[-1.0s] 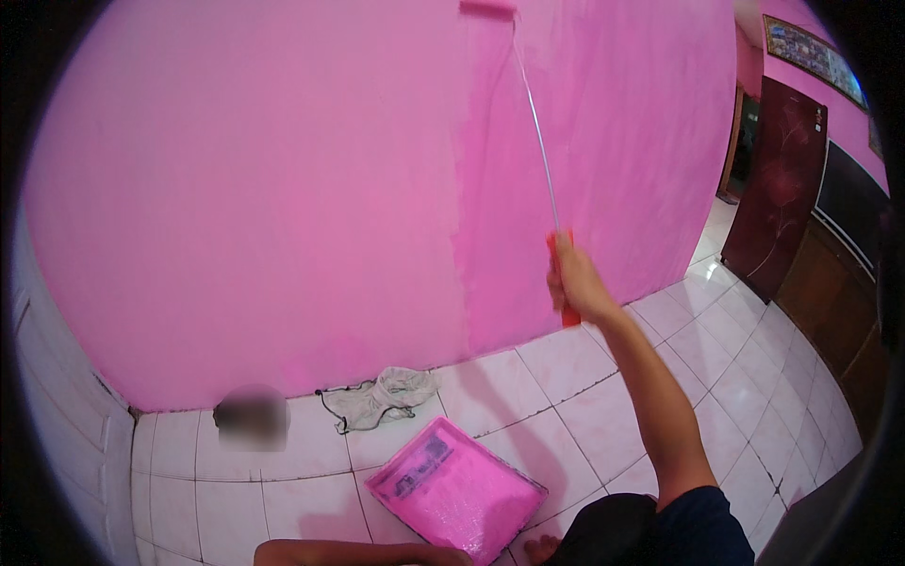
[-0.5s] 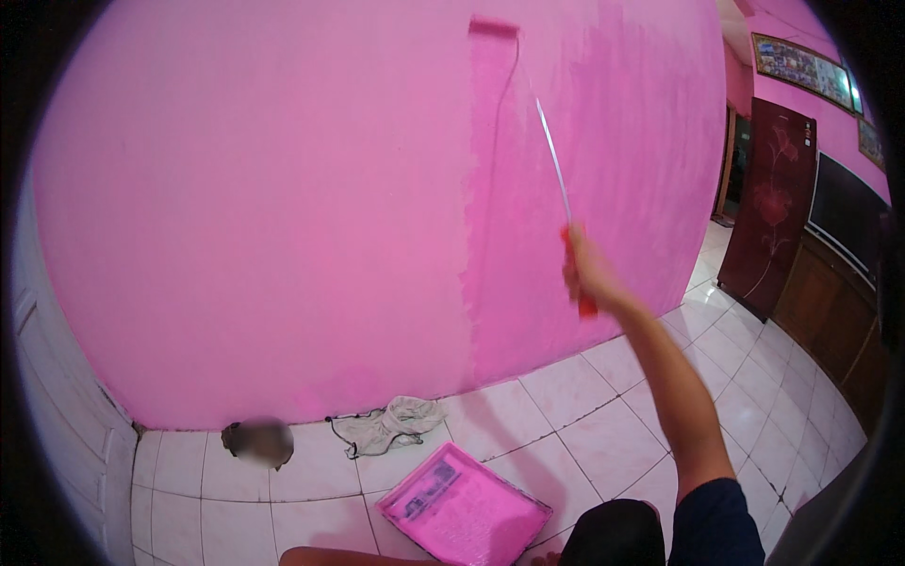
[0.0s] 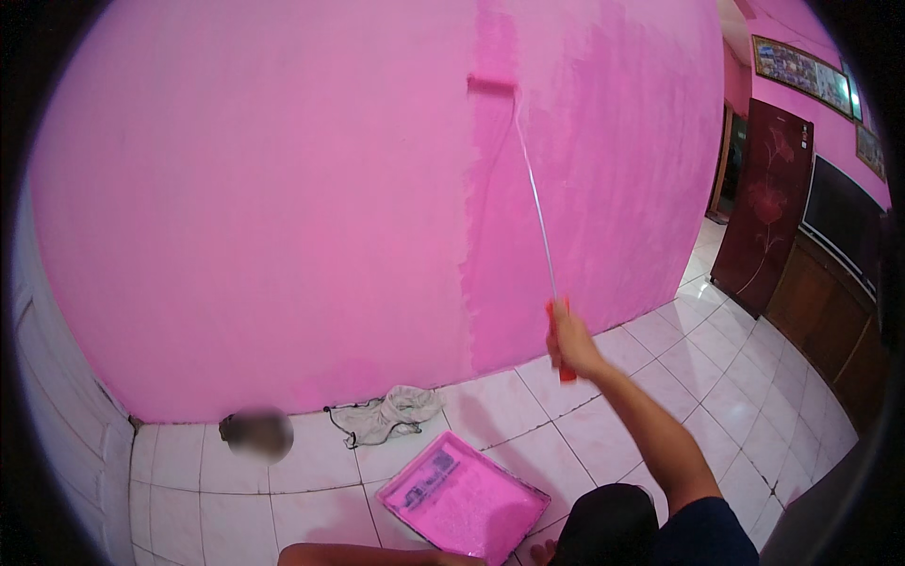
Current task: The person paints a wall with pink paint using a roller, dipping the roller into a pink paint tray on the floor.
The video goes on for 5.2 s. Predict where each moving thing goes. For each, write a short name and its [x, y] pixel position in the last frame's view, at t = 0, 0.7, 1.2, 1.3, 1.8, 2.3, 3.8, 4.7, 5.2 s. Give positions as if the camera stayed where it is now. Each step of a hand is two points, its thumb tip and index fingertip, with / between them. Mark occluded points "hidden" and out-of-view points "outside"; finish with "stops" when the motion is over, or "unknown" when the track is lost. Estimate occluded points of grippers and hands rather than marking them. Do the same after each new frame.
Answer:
long-handled paint roller with orange grip: [539, 212] [555, 197] [550, 237] [557, 161] [561, 157] [577, 105] [604, 533] [590, 523] [592, 523]
right hand: [561, 296]/[556, 330] [579, 273]/[571, 307] [574, 314]/[566, 344] [580, 228]/[573, 265] [592, 221]/[587, 259] [598, 155]/[595, 194] [548, 555]/[551, 551] [554, 551]/[559, 547] [548, 554]/[550, 550]

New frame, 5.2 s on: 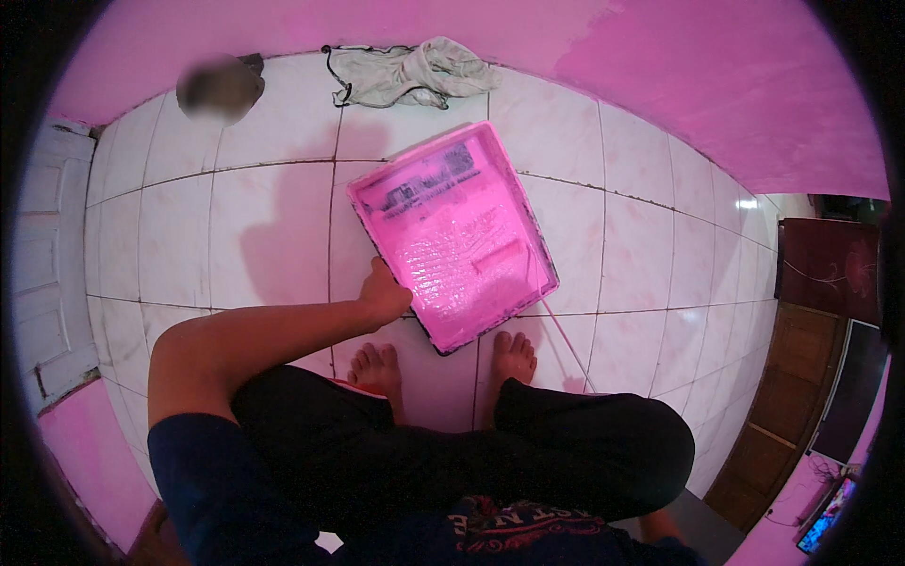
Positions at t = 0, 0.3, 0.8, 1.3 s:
long-handled paint roller with orange grip: [566, 340] [570, 355] [543, 322] [560, 363]
pink paint tray: [452, 236] [456, 234] [465, 231] [474, 228]
left hand: [408, 286]/[390, 269] [418, 278]/[399, 262] [439, 291]/[434, 276] [428, 280]/[429, 275]

